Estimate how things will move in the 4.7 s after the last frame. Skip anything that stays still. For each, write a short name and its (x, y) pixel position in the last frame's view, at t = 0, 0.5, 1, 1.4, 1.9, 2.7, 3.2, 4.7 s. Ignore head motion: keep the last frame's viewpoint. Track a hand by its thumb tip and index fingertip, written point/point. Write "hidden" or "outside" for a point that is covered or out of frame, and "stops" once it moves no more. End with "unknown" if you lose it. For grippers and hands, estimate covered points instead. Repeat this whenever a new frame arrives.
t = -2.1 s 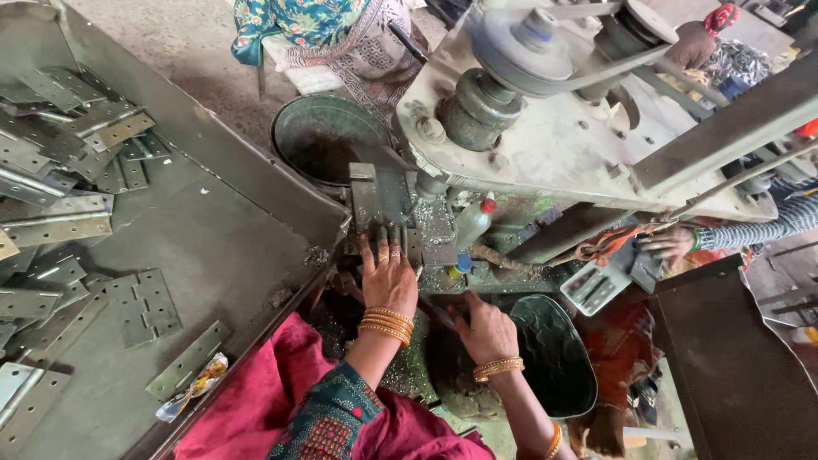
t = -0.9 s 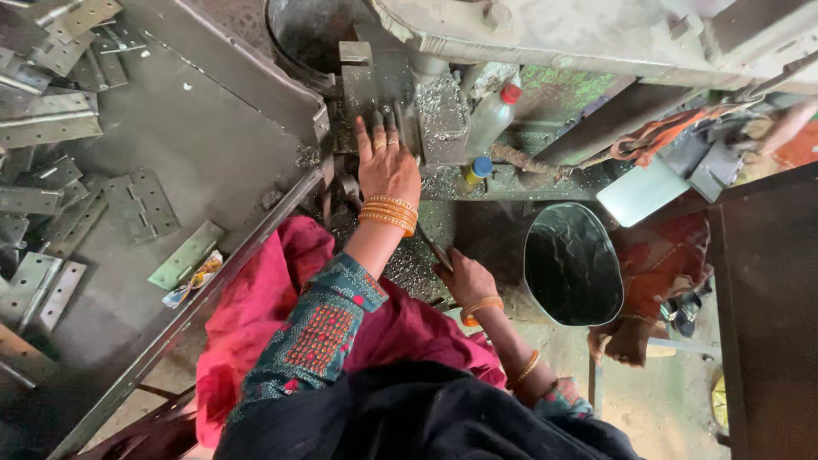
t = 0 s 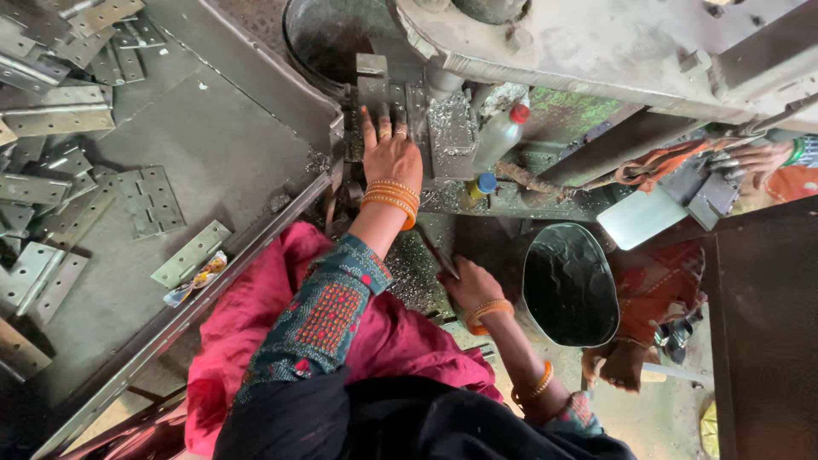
metal lever handle: (438, 253) (439, 253) (438, 220) (438, 221) (436, 224) (434, 229) (436, 236) (436, 255)
steel hinge: (190, 254) (190, 254) (227, 192) (259, 179) (218, 145) (406, 141) (404, 149) (406, 116)
steel hinge: (151, 201) (151, 201) (153, 183) (165, 187) stops
left hand: (408, 141)/(405, 112) (368, 168)/(368, 140) (230, 203)/(219, 192) (254, 188)/(258, 166) (221, 175)/(200, 153) (374, 176)/(385, 152) (417, 182)/(400, 158) (406, 145)/(402, 113)
right hand: (439, 273)/(455, 270) (441, 266)/(455, 256) (453, 225)/(468, 226) (456, 228)/(470, 229) (447, 229)/(463, 235) (441, 241)/(456, 240) (434, 258)/(455, 242) (435, 272)/(451, 270)

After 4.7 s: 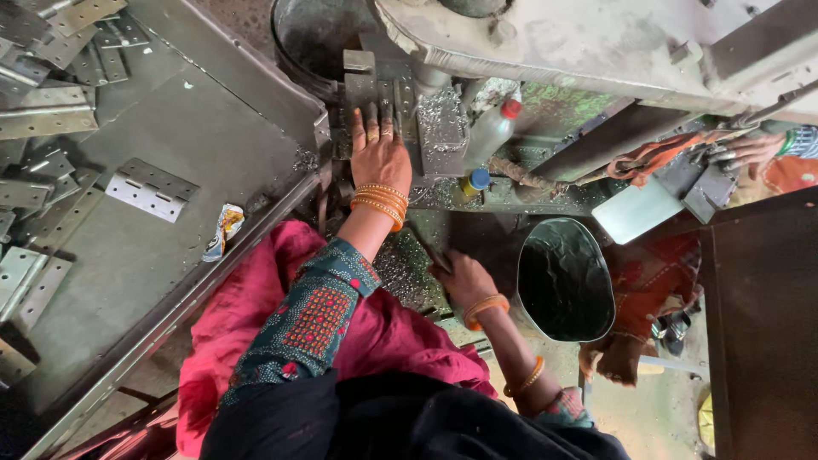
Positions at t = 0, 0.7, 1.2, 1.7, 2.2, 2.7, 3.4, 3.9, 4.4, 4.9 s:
metal lever handle: (431, 252) (430, 246) (447, 213) (429, 227) (428, 258) (428, 258) (428, 260) (428, 250) (436, 212) (432, 200)
steel hinge: (394, 112) (391, 98) (410, 117) (401, 143) (399, 133) (396, 120) (394, 112) (394, 90) stops
steel hinge: (151, 190) (151, 190) (151, 190) (151, 190) (151, 190) (151, 190) (151, 190) (151, 190) (132, 176) (149, 173)
left hand: (399, 142)/(393, 108) (399, 138)/(391, 116) (418, 142)/(414, 127) (406, 175)/(390, 155) (409, 161)/(393, 116) (394, 156)/(393, 140) (397, 148)/(390, 120) (399, 128)/(396, 107) (172, 190)/(180, 163) (213, 188)/(174, 166)
right hand: (430, 269)/(446, 267) (437, 263)/(451, 248) (439, 221)/(452, 209) (443, 235)/(449, 216) (427, 275)/(442, 266) (427, 273)/(444, 267) (426, 274)/(441, 269) (429, 270)/(446, 264) (452, 198)/(467, 200) (457, 184)/(469, 186)

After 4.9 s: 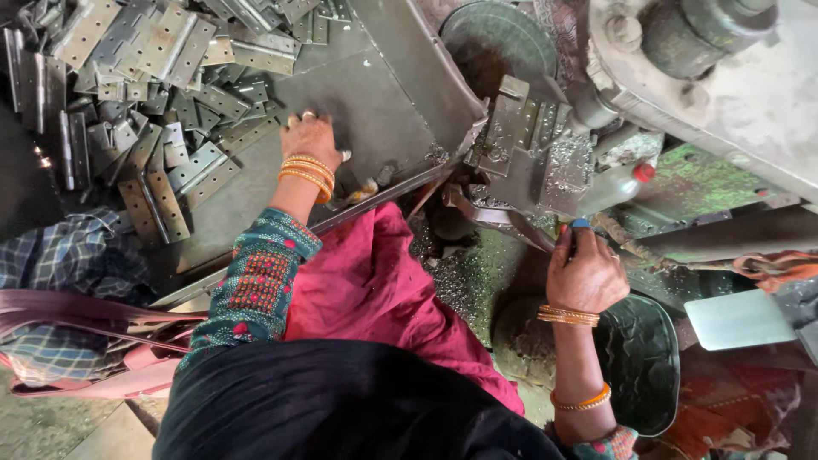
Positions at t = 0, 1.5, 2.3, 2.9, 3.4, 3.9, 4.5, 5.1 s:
metal lever handle: (534, 234) (509, 285) (507, 279) (507, 281) (548, 251) (535, 246) (518, 267) (506, 279)
steel hinge: (313, 125) (522, 163) (530, 140) (536, 124) (549, 144) (521, 165) (528, 147) (530, 132)
left hand: (343, 155)/(322, 127) (517, 188)/(514, 159) (518, 167)/(520, 144) (521, 158)/(518, 145) (543, 173)/(547, 161) (508, 195)/(509, 175) (520, 174)/(519, 150) (518, 171)/(521, 144)
right hand: (566, 227)/(576, 234) (498, 298)/(517, 298) (506, 296)/(520, 300) (499, 298)/(514, 302) (552, 232)/(563, 229) (540, 246)/(554, 245) (507, 290)/(523, 296) (496, 298)/(513, 302)

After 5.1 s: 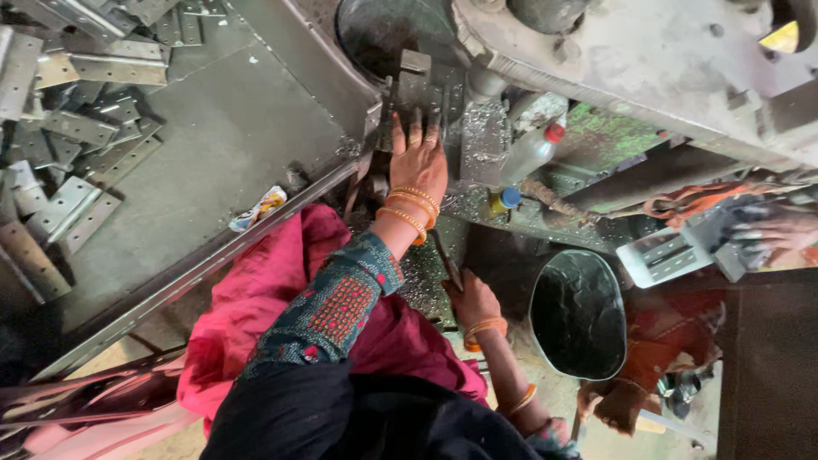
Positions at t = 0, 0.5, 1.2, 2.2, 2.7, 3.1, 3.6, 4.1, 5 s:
metal lever handle: (446, 259) (451, 264) (454, 231) (442, 231) (478, 231) (478, 231) (478, 231) (478, 231) (448, 270)
steel hinge: (74, 213) (74, 213) (201, 174) (266, 164) stops
steel hinge: hidden hidden hidden (151, 206) (164, 254) (146, 296) (134, 288) (198, 194) (434, 134)
left hand: (438, 150)/(437, 122) (450, 138)/(444, 116) (223, 176)/(212, 164) (156, 236)/(146, 210) (152, 298)/(142, 253) (156, 337)/(138, 306) (139, 317)/(122, 309) (205, 215)/(211, 188) (437, 160)/(434, 122)
right hand: (444, 279)/(461, 279) (451, 282)/(466, 277) (485, 230)/(501, 229) (443, 257)/(454, 248) (343, 318)/(333, 315) (339, 352)/(332, 350) (338, 357)/(333, 358) (418, 285)/(416, 275) (450, 281)/(470, 265)

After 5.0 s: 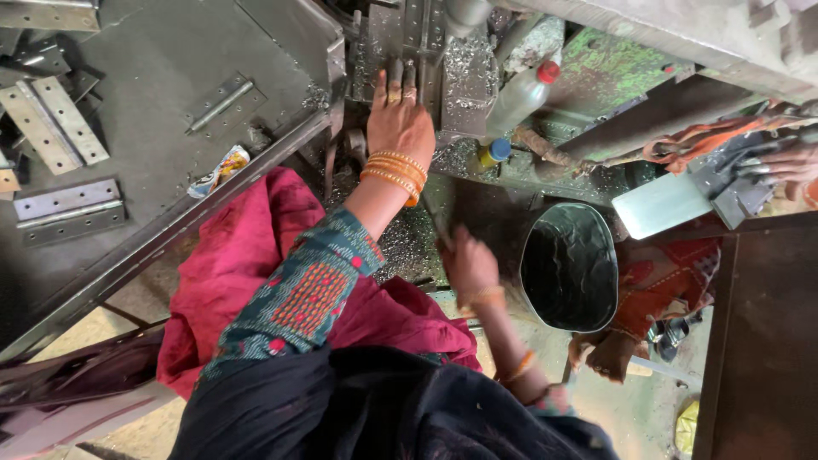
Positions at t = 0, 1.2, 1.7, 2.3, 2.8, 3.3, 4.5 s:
metal lever handle: (438, 227) (439, 220) (447, 183) (445, 187) (442, 212) stops
steel hinge: (417, 79) (419, 36) (395, 118) (420, 105) (421, 90) (420, 81) (427, 29)
left hand: (421, 109)/(416, 65) (413, 78)/(419, 57) (409, 134)/(411, 115) (419, 137)/(413, 108) (416, 126)/(414, 104) (418, 112)/(416, 83) (420, 81)/(420, 52)
right hand: (442, 239)/(461, 222) (445, 237)/(463, 236) (455, 183)/(472, 167) (450, 197)/(466, 182) (437, 225)/(461, 210) (437, 235)/(456, 238) (446, 243)/(460, 226)

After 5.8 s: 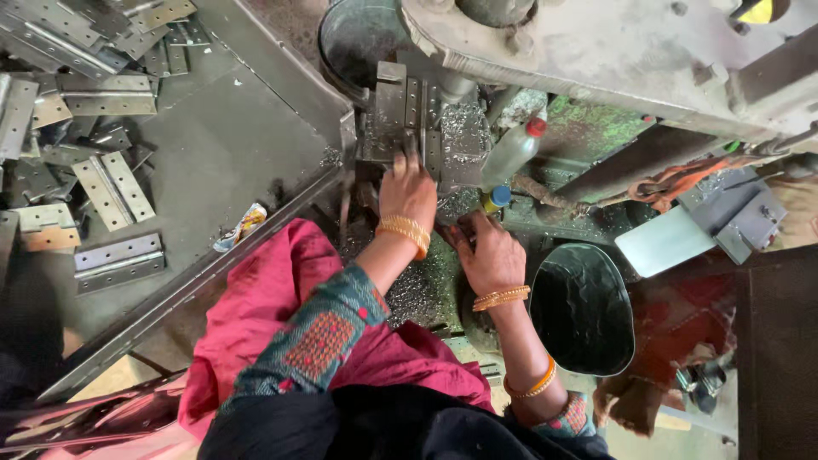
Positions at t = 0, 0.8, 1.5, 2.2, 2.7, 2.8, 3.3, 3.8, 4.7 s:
metal lever handle: (450, 235) (447, 247) (446, 248) (443, 235) (443, 235) (447, 238) (450, 251) (445, 269) (446, 265)
steel hinge: (422, 147) (417, 131) (422, 114) (409, 167) (423, 166) (424, 162) (427, 134) (422, 141) (423, 117)
left hand: (427, 177)/(421, 168) (419, 167)/(418, 155) (419, 148)/(418, 136) (417, 183)/(421, 169) (425, 190)/(413, 173) (435, 193)/(413, 171) (427, 157)/(424, 133) (425, 174)/(419, 154) (429, 145)/(425, 128)
right hand: (452, 231)/(468, 223) (446, 274)/(463, 274) (447, 277)/(466, 278) (457, 236)/(472, 221) (460, 241)/(468, 231) (462, 244)/(467, 229) (447, 266)/(463, 257) (443, 280)/(457, 278) (447, 283)/(463, 278)

